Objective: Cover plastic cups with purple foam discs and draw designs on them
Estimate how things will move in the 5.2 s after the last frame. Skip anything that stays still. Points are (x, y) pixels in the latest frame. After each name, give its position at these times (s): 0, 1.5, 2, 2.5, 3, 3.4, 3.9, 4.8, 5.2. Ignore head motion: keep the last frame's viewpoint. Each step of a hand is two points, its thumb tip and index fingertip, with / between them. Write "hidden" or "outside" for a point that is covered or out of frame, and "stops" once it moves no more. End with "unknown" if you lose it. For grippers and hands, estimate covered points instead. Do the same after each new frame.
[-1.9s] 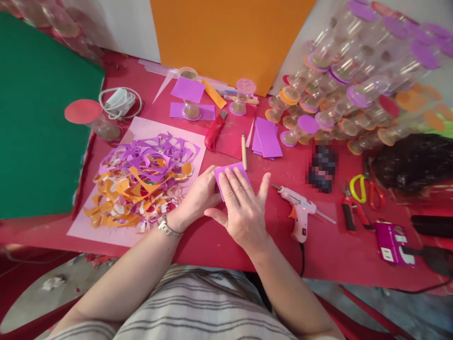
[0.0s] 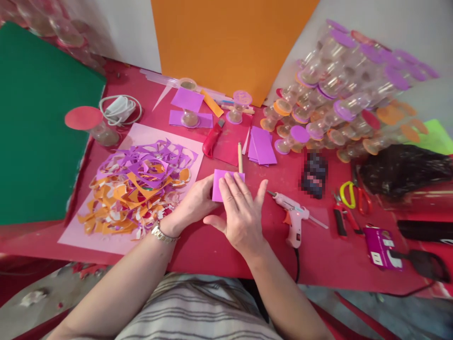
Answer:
right hand: (207, 212)/(220, 179) (206, 227)/(216, 189) (207, 226)/(217, 187) (210, 224)/(221, 187) (210, 219)/(221, 184) (209, 219)/(221, 183) (209, 219)/(222, 184) (210, 220)/(224, 182) (210, 218)/(224, 181)

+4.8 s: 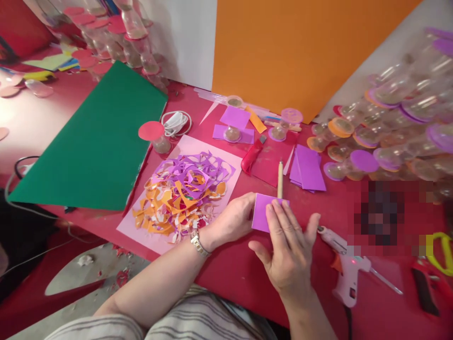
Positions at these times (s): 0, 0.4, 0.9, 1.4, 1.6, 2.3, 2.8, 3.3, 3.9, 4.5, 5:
left hand: (263, 218)/(268, 213) (265, 219)/(273, 211) (266, 212)/(259, 214) (267, 214)/(265, 214) (266, 213)/(263, 211) (254, 213)/(260, 207) (257, 215)/(264, 208) (260, 213)/(264, 209) (258, 218)/(263, 212) (254, 220)/(268, 209) (257, 219)/(266, 209)
right hand: (248, 243)/(268, 204) (248, 240)/(268, 202) (246, 240)/(264, 203) (248, 234)/(261, 203) (249, 236)/(263, 204) (245, 236)/(261, 203) (250, 230)/(267, 200) (247, 238)/(269, 202) (245, 235)/(261, 204) (244, 233)/(260, 203) (247, 236)/(261, 206)

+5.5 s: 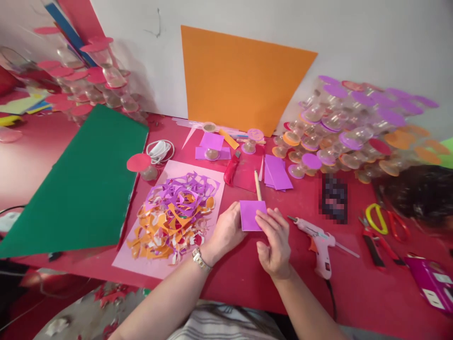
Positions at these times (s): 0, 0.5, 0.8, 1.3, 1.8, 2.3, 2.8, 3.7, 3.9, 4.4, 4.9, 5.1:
left hand: (250, 224)/(255, 215) (249, 224)/(253, 214) (249, 223)/(254, 214) (251, 222)/(256, 210) (251, 221)/(255, 210) (249, 219)/(249, 214) (242, 214)/(245, 215) (251, 217)/(249, 216) (248, 217)/(248, 216) (250, 222)/(249, 221) (242, 222)/(250, 217) (243, 223)/(251, 220)
right hand: (260, 244)/(258, 218) (260, 234)/(252, 219) (260, 234)/(253, 219) (261, 236)/(254, 220) (260, 233)/(255, 219) (258, 232)/(250, 218) (258, 230)/(251, 215) (372, 240)/(387, 233) (372, 239)/(380, 234) (345, 248)/(354, 228) (244, 241)/(249, 212) (243, 240)/(249, 212)

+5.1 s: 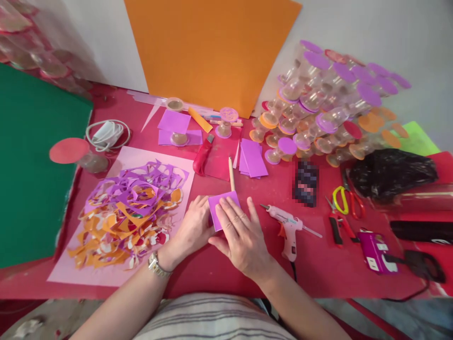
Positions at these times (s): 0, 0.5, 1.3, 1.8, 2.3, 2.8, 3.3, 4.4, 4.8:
plastic cup hourglass with purple foam ends: (223, 212) (223, 212) (220, 209) (223, 207) (220, 202) (228, 206) (232, 201) (224, 169) (222, 169)
left hand: (212, 217)/(220, 213) (222, 216)/(219, 216) (220, 216)/(219, 216) (217, 216)/(220, 214) (227, 216)/(220, 206) (227, 218)/(224, 199) (223, 218)/(225, 189) (215, 174)/(231, 153) (188, 143)/(183, 105)
right hand: (206, 239)/(215, 207) (214, 239)/(221, 204) (203, 244)/(212, 204) (198, 240)/(205, 204) (249, 230)/(255, 206) (238, 210)/(235, 203) (247, 199)/(246, 196) (243, 222)/(235, 216) (233, 234)/(224, 229)

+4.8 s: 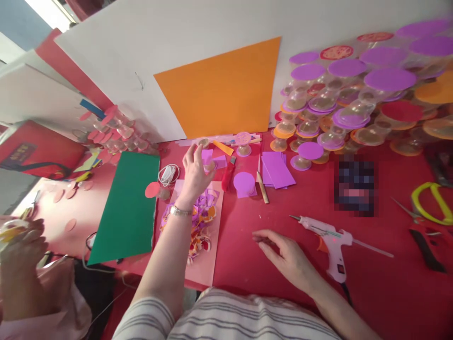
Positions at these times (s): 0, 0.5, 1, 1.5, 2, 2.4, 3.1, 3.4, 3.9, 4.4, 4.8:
plastic cup hourglass with purple foam ends: (207, 161) (207, 162) (205, 193) (246, 249) (243, 251) (240, 247) (217, 214) (208, 211) (206, 216) (213, 217) (220, 219)
red and black handled scissors: (428, 239) (428, 239) (428, 239) (428, 239) (428, 239) (426, 229) (339, 257) (263, 242) (245, 235) stops
left hand: (214, 170)/(205, 146) (208, 161)/(209, 146) (205, 191)/(196, 163) (239, 245)/(244, 221) (238, 260)/(237, 229) (238, 270)/(241, 232) (222, 232)/(219, 203) (216, 223)/(212, 197) (213, 224)/(208, 200) (220, 223)/(212, 202) (228, 227)/(218, 207)
right hand: (260, 243)/(253, 239) (256, 257)/(247, 253) (255, 243)/(250, 238) (262, 238)/(260, 252) (395, 241)/(393, 235) (412, 237)/(441, 232) (316, 269)/(307, 247) (251, 256)/(251, 234) (234, 245)/(235, 237) (232, 250)/(234, 245) (233, 248)/(233, 242)

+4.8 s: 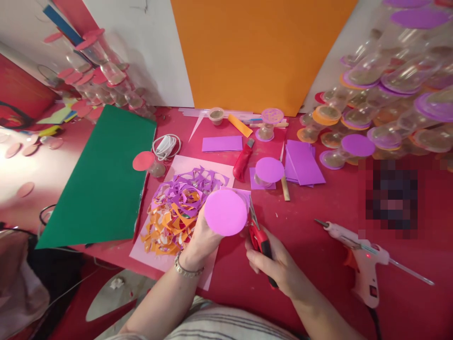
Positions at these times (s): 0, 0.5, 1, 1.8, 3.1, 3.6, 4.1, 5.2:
left hand: (243, 223)/(229, 194) (241, 222)/(228, 196) (239, 223)/(227, 197) (242, 224)/(227, 195) (240, 220)/(230, 196) (239, 217)/(230, 194) (240, 222)/(240, 197) (241, 222)/(232, 196)

